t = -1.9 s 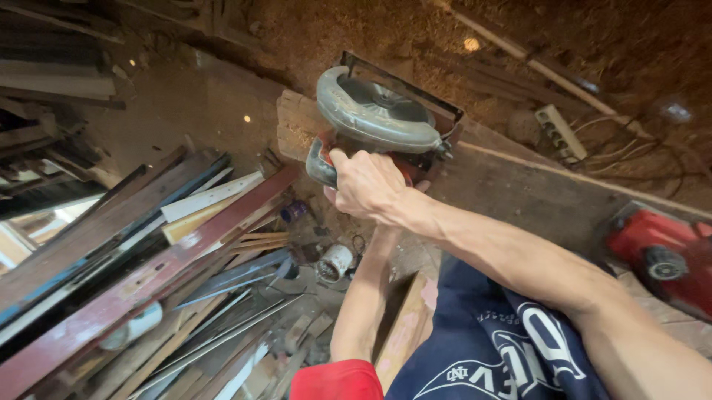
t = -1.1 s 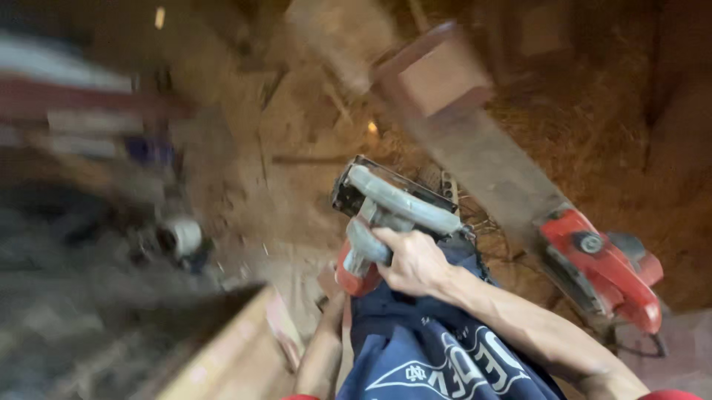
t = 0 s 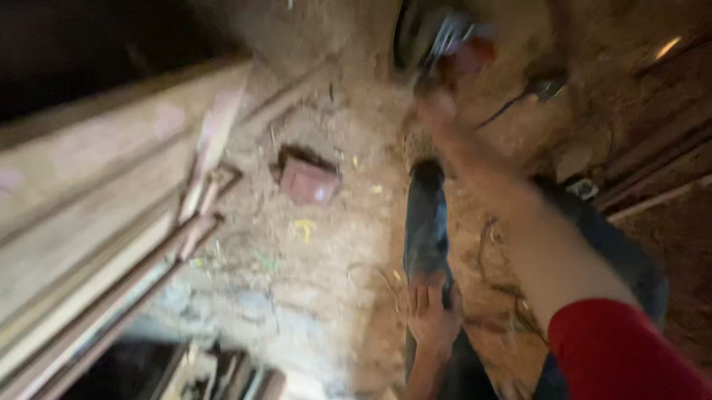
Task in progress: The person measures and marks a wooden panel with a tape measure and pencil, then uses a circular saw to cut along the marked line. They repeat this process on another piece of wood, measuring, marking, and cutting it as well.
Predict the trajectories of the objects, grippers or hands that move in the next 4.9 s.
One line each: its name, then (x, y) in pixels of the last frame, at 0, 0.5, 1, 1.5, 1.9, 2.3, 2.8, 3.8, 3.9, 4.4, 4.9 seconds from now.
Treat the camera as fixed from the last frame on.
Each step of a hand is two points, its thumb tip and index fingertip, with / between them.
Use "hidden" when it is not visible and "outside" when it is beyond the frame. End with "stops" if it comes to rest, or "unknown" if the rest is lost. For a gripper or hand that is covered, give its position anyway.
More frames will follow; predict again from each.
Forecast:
circular saw with grey guard: (443, 47) (534, 153) stops
red electric planer: outside outside outside (700, 368) (707, 342) (704, 320) (706, 313) outside outside outside outside
left hand: (454, 287)/(442, 276) (473, 283)/(474, 272) outside outside outside unknown
right hand: (447, 101)/(435, 85) (651, 322)/(665, 304) outside outside outside outside outside outside outside outside unknown

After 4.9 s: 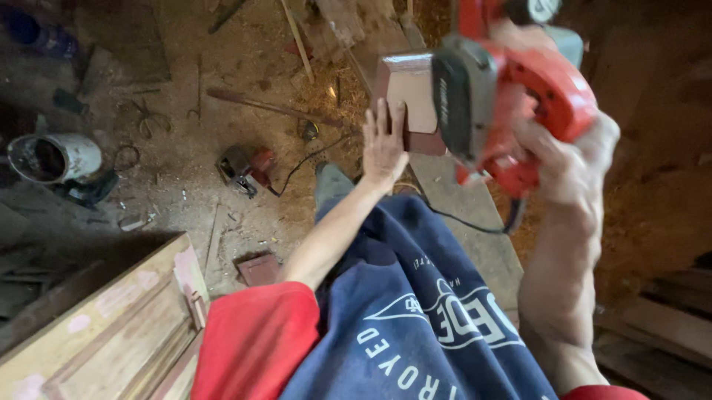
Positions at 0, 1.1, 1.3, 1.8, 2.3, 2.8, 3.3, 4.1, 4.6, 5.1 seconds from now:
red electric planer: (510, 94) (536, 184) (509, 178) (450, 156) (426, 130) (499, 104) (531, 176) (556, 181) (426, 243) (288, 239)
square wooden panel with dark red border: (409, 100) (387, 96) (367, 87) (359, 77) (365, 84) (383, 64) (394, 78) stops
left hand: (400, 144)/(398, 103) (354, 87)/(368, 83) (334, 73)/(351, 68) (331, 69)/(345, 67) (345, 76)/(355, 75) (355, 75)/(362, 78) (349, 107)/(334, 97) (369, 150)/(360, 148) (338, 247)/(330, 245) (309, 272)/(311, 271)
right hand: (525, 126)/(527, 109) (532, 220)/(539, 204) (512, 230)/(519, 215) (467, 205)/(468, 189) (448, 168)/(444, 155) (522, 164)/(524, 132) (531, 196)/(534, 188) (562, 203)/(558, 188) (450, 267)/(448, 254) (302, 257)/(297, 242)

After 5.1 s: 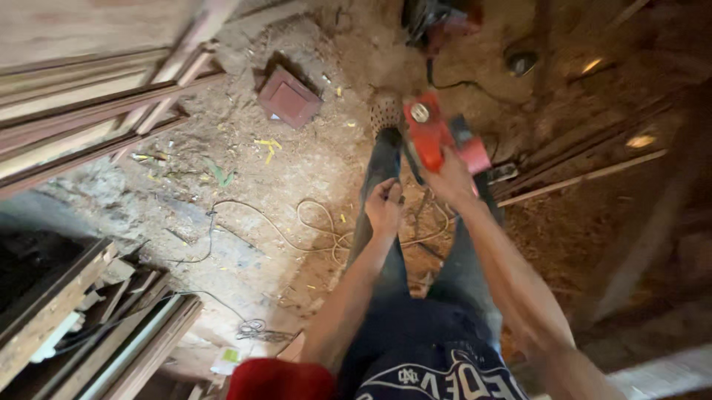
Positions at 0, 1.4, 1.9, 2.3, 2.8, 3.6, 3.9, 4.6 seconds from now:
red electric planer: (441, 138) (358, 54) stops
square wooden panel with dark red border: outside outside outside outside outside (670, 189) (702, 215) (711, 237)
yellow and black tape measure: (520, 60) (505, 70) (490, 170) (536, 378) outside outside outside outside
left hand: (398, 186)/(396, 182) (515, 95)/(517, 74) (499, 162)/(490, 147) (539, 335)/(518, 328) outside outside outside outside
right hand: (423, 171)/(436, 149) (567, 110)/(578, 119) (504, 172)/(486, 168) outside/(566, 375) outside outside outside outside

